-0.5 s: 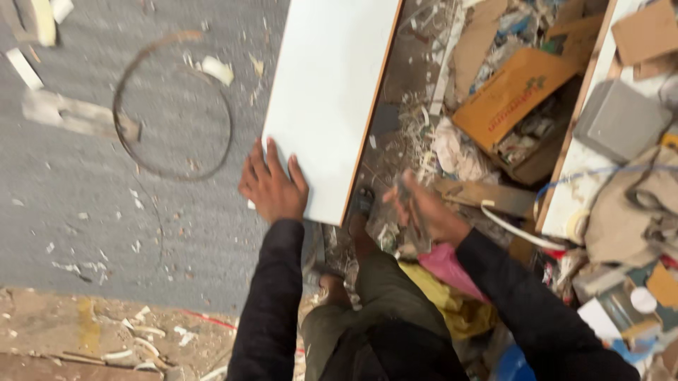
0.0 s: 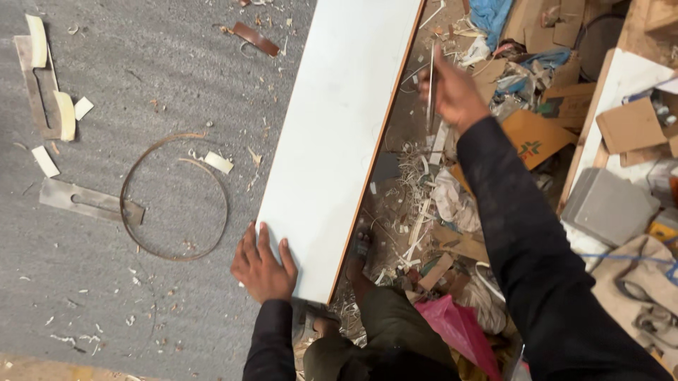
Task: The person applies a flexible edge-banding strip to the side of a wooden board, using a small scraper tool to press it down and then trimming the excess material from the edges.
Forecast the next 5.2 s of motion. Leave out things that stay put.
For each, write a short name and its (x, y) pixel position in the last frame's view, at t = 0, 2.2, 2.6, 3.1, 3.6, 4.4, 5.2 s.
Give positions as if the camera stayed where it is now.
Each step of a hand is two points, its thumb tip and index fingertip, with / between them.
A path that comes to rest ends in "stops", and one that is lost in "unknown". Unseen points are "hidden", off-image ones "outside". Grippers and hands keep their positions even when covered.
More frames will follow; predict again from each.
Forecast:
small flat metal scraper blade: (431, 90) hidden hidden hidden (361, 294) outside (420, 13)
left hand: (283, 242)/(263, 226) (298, 251)/(278, 234) (301, 248)/(281, 230) (284, 235)/(262, 218) (277, 207)/(258, 189) (287, 236)/(266, 220) (290, 242)/(270, 227)
right hand: (437, 48)/(430, 69) (431, 77)/(434, 86) (397, 138)/(406, 135) (343, 275)/(338, 258) (352, 315)/(367, 289) outside (414, 16)/(441, 9)

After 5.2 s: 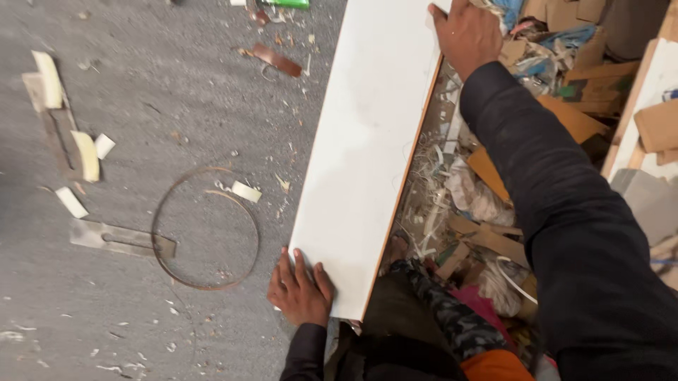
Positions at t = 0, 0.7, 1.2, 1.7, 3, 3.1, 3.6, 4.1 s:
small flat metal scraper blade: (443, 6) (403, 159) (355, 302) hidden outside outside outside (436, 2)
left hand: (315, 263)/(295, 250) (317, 259)/(296, 245) (313, 267)/(290, 254) (305, 252)/(281, 238) (311, 271)/(288, 259) (310, 271)/(287, 259) (310, 274)/(288, 262) (307, 277)/(284, 266)
right hand: (437, 11)/(468, 1) (395, 159)/(421, 165) (361, 306)/(373, 305) (347, 346)/(354, 333) outside outside unknown

